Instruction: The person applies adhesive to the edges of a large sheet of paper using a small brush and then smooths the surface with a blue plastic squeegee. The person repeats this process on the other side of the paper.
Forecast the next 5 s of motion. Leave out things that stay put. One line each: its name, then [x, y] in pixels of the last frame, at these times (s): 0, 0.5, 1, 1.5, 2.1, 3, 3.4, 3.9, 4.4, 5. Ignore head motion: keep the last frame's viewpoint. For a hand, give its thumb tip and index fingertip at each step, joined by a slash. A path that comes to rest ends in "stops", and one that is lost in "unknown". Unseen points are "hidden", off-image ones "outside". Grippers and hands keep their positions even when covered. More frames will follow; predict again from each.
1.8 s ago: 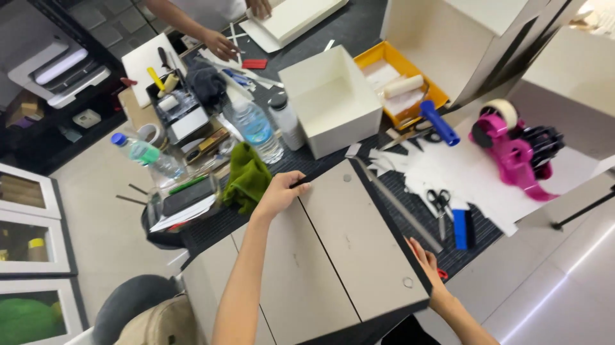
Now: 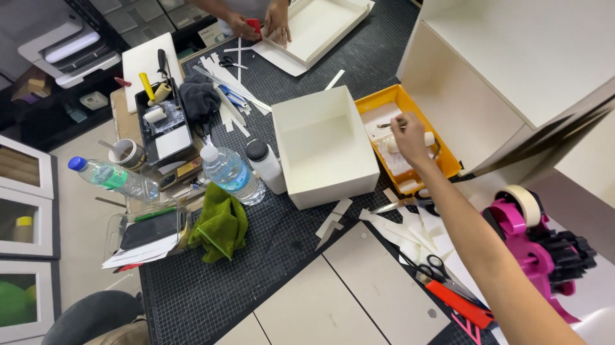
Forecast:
large beige panelled board with black paper backing: [322, 311] [322, 311] [322, 311] [322, 311] [335, 281] [350, 294] [346, 305] [344, 306] [340, 319] [340, 315]
small wooden glue brush: [392, 125] [403, 129] [418, 157] [461, 219] outside outside outside outside outside outside
right hand: [391, 120]/[394, 123] [403, 118]/[403, 126] [413, 153]/[419, 156] [465, 225]/[483, 247] outside outside outside outside outside outside

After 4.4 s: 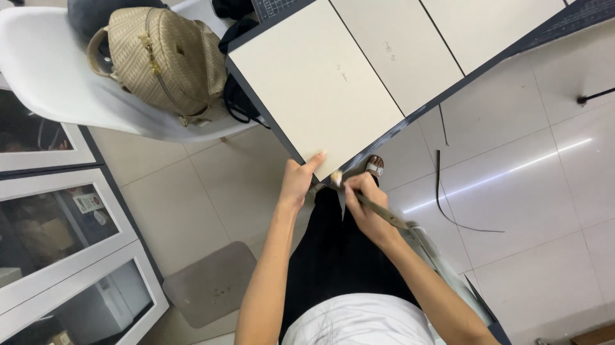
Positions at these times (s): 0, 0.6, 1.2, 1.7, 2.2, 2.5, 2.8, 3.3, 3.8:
small wooden glue brush: [370, 203] [401, 172] [365, 200] [366, 193] [385, 174] [459, 129] [390, 171] [452, 129] [498, 118]
left hand: [330, 151]/[322, 153] [330, 152]/[323, 154] [334, 153]/[318, 155] [331, 153]/[321, 153] [316, 156]/[309, 154] [303, 160]/[300, 156] stops
right hand: [347, 186]/[347, 189] [379, 157]/[380, 160] [357, 181]/[354, 182] [340, 185]/[340, 191] [365, 164]/[367, 165] [443, 113]/[439, 117] [369, 159]/[371, 159] [444, 117]/[443, 122] [492, 94]/[484, 99]

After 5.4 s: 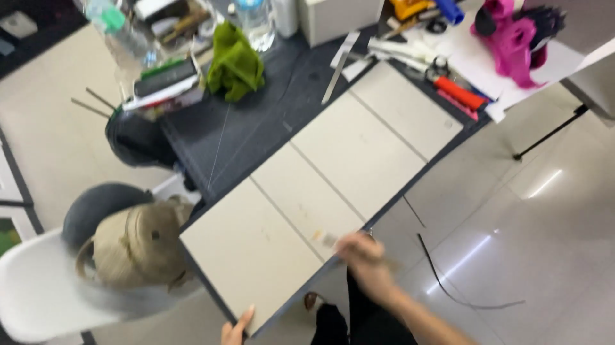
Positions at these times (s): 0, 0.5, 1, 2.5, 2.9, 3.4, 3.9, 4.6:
small wooden glue brush: [354, 249] outside outside [424, 221] [462, 203] [481, 183] [477, 181] [411, 222]
right hand: [345, 249]/[343, 251] outside outside [410, 208]/[409, 213] [443, 191]/[441, 195] [467, 171]/[465, 175] [463, 167]/[461, 172] [394, 217]/[394, 223]

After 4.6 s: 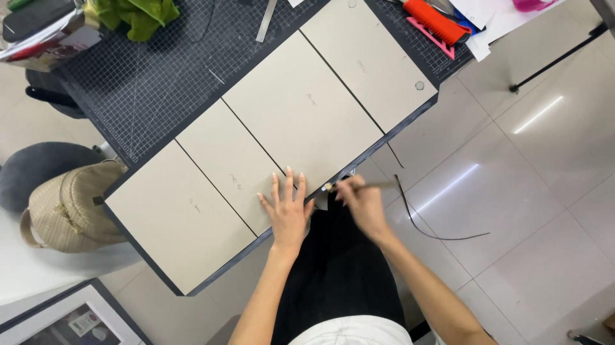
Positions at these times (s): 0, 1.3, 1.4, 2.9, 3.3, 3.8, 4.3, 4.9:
small wooden glue brush: [359, 186] [376, 185] [357, 190] [316, 228] [446, 155] [440, 139] [477, 110] [486, 108]
left hand: [313, 200]/[303, 176] [278, 233]/[276, 192] [276, 235]/[276, 192] [262, 242]/[262, 191] [284, 237]/[280, 185] [335, 182]/[332, 151] [334, 183]/[331, 152] [381, 135]/[392, 112]
right hand: [341, 181]/[342, 186] [354, 170]/[352, 173] [344, 182]/[344, 183] [296, 225]/[297, 224] [424, 137]/[417, 144] [422, 124]/[420, 126] [454, 99]/[449, 105] [453, 101]/[453, 96]

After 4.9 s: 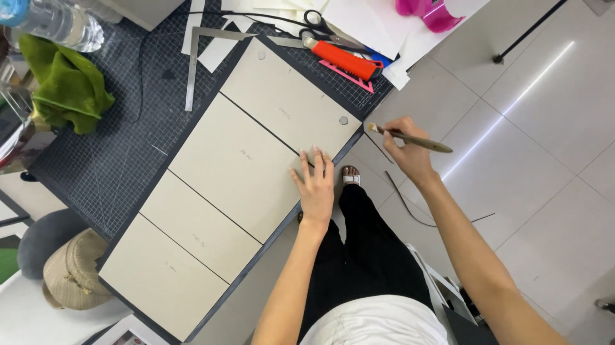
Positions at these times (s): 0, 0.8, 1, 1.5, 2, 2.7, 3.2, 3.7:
small wooden glue brush: [410, 139] [389, 156] [391, 168] [401, 148] [370, 184] [397, 165] [412, 146] [430, 121]
left hand: [322, 173]/[324, 153] [325, 177]/[323, 159] [327, 177]/[324, 159] [330, 178]/[324, 159] [330, 183]/[325, 159] [330, 182]/[324, 158] [331, 179]/[324, 159] [335, 180]/[326, 160]
right hand: [379, 135]/[377, 131] [366, 155]/[365, 151] [367, 155]/[368, 154] [375, 144]/[376, 142] [355, 169]/[356, 174] [377, 154]/[374, 159] [383, 139]/[383, 145] [400, 114]/[399, 122]

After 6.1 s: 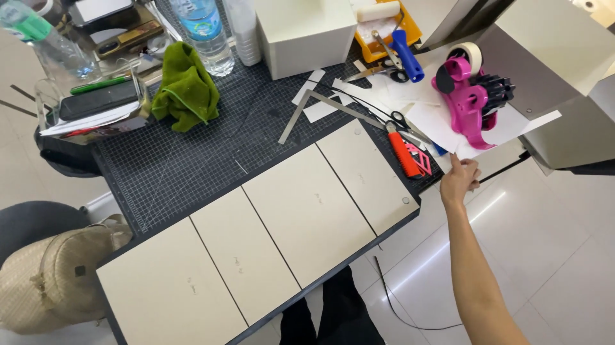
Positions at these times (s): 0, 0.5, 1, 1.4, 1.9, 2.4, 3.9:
large beige panelled board with black paper backing: [271, 238] [274, 240] [275, 234] [288, 226] [242, 178] [235, 170] [254, 149]
blue plastic squeegee: [439, 149] [438, 144] [419, 262] [376, 264] [291, 221] [169, 163] [111, 182]
right hand: [457, 165]/[449, 155] [436, 144]/[448, 141] [430, 238]/[412, 240] [383, 227]/[383, 236] [299, 212]/[315, 183] [188, 158]/[185, 133] [133, 183]/[126, 157]

